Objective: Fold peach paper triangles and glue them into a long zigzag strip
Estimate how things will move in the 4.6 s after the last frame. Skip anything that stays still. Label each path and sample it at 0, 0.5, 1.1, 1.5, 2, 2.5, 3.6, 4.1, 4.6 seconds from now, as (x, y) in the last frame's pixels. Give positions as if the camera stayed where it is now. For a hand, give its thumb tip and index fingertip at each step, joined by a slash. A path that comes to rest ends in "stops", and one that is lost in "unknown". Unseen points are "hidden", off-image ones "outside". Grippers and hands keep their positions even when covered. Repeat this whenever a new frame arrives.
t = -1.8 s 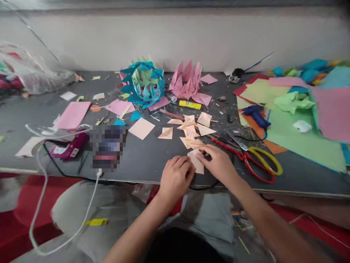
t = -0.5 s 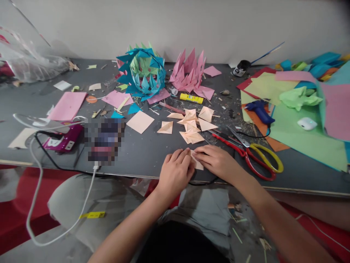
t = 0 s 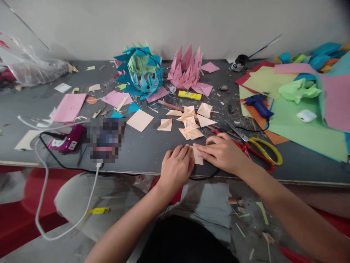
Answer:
folded peach paper piece: (197, 156) (196, 155) (195, 155) (193, 154) (195, 151) (194, 150) (193, 148) (195, 147) (188, 145)
left hand: (192, 157)/(193, 149) (191, 158)/(192, 149) (189, 158)/(191, 148) (185, 157)/(191, 155) (192, 160)/(194, 159) (196, 160)/(195, 160) (192, 161)/(196, 154) (187, 155)/(194, 153) (192, 156)/(193, 159)
right hand: (199, 153)/(192, 147) (207, 149)/(199, 141) (206, 155)/(200, 148) (198, 160)/(200, 162) (207, 157)/(201, 158) (201, 156)/(204, 157) (202, 156)/(196, 158) (197, 160)/(192, 160) (192, 165)/(194, 157)

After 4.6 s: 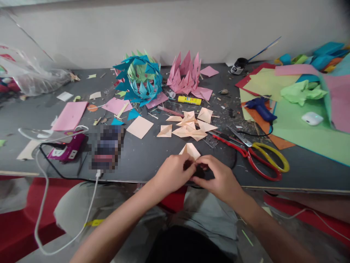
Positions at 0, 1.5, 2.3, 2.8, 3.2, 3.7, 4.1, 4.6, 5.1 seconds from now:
folded peach paper piece: (190, 153) (193, 176) (193, 176) (194, 176) (193, 171) (186, 150) stops
left hand: (194, 164)/(195, 168) (183, 166)/(190, 165) (184, 170)/(189, 165) (183, 170)/(190, 163) (183, 169)/(190, 160) (182, 153)/(181, 153) (187, 162)/(187, 163) stops
right hand: (195, 175)/(196, 166) (202, 168)/(194, 165) (202, 168)/(196, 168) (203, 168)/(197, 168) (205, 177)/(197, 165) (194, 156)/(190, 160) (194, 161)/(192, 164) (195, 157)/(197, 161) (194, 156)/(197, 159)

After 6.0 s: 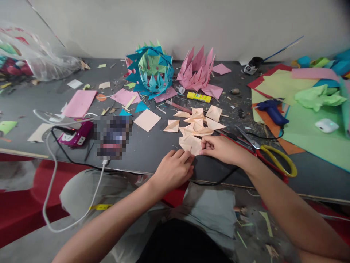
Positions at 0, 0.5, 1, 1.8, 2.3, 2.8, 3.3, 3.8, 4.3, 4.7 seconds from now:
folded peach paper piece: (191, 145) (191, 147) (183, 147) (182, 150) (182, 149) (182, 151) (180, 152) (182, 154) (187, 157) (190, 157)
left hand: (192, 166)/(192, 158) (187, 165)/(189, 155) (182, 162)/(186, 159) (182, 161)/(183, 164) (182, 161)/(183, 165) (176, 168)/(184, 165) (177, 172)/(180, 172) (172, 152)/(174, 148) (180, 146)/(182, 152) (184, 154)/(186, 152)
right hand: (199, 152)/(203, 151) (200, 152)/(203, 153) (202, 159)/(191, 160) (198, 163)/(189, 162) (196, 164)/(186, 163) (193, 164)/(187, 164) (193, 167)/(185, 164) (193, 159)/(186, 158) (191, 148)/(187, 149) (190, 150)/(185, 147)

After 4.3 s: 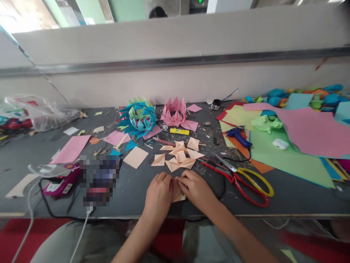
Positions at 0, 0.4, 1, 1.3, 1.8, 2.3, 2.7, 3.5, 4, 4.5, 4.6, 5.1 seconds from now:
left hand: (170, 180)/(172, 187) (174, 189)/(176, 186) (171, 185)/(173, 191) (173, 180)/(174, 182) (173, 181)/(175, 181) (180, 204)/(180, 202) (180, 195)/(180, 196) (188, 219)/(186, 201) (190, 225)/(187, 200) (178, 207)/(181, 202) (170, 196)/(172, 195) (167, 187)/(169, 185)
right hand: (180, 181)/(177, 183) (180, 183)/(175, 180) (182, 180)/(180, 183) (185, 181)/(179, 181) (186, 184)/(190, 188) (188, 189)/(184, 181) (189, 195)/(186, 194) (188, 191)/(188, 194) (189, 199)/(185, 197) (188, 192)/(182, 191) (186, 190)/(180, 185) (182, 180)/(185, 183)

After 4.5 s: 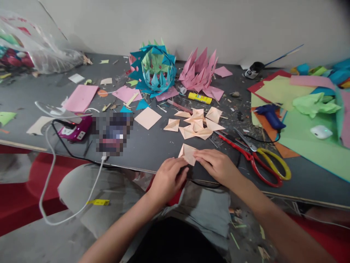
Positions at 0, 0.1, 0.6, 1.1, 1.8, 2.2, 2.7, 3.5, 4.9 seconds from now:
left hand: (187, 169)/(189, 165) (180, 158)/(182, 158) (176, 150)/(178, 150) (177, 152)/(178, 153) (178, 153)/(181, 154) (178, 153)/(182, 155) (180, 161)/(183, 159) (179, 166)/(184, 160) (183, 157)/(183, 158)
right hand: (198, 159)/(191, 156) (196, 157)/(190, 151) (193, 147)/(195, 151) (193, 151)/(189, 147) (193, 157)/(193, 157) (194, 155)/(189, 156) (200, 161)/(190, 159) (198, 164)/(188, 160) (191, 156)/(194, 159)

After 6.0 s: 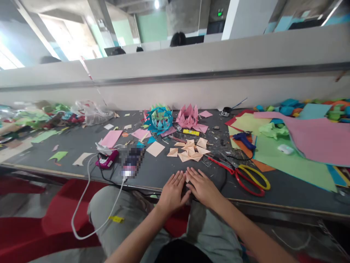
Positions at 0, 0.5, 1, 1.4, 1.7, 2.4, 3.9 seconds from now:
folded peach paper piece: (186, 178) (182, 188) (199, 139) hidden hidden hidden hidden
peach paper square: (155, 149) (155, 149) (155, 149) (157, 154) (159, 156) (190, 183) (191, 182)
left hand: (188, 191)/(187, 176) (179, 187)/(182, 186) (156, 158)/(159, 160) (155, 158)/(157, 159) (161, 163)/(163, 159) (185, 186)/(187, 185) (181, 180)/(182, 180)
right hand: (187, 183)/(183, 173) (192, 182)/(183, 185) (208, 154)/(206, 148) (201, 171)/(197, 168) (202, 170)/(198, 169) (197, 182)/(193, 186) (186, 186)/(183, 185)

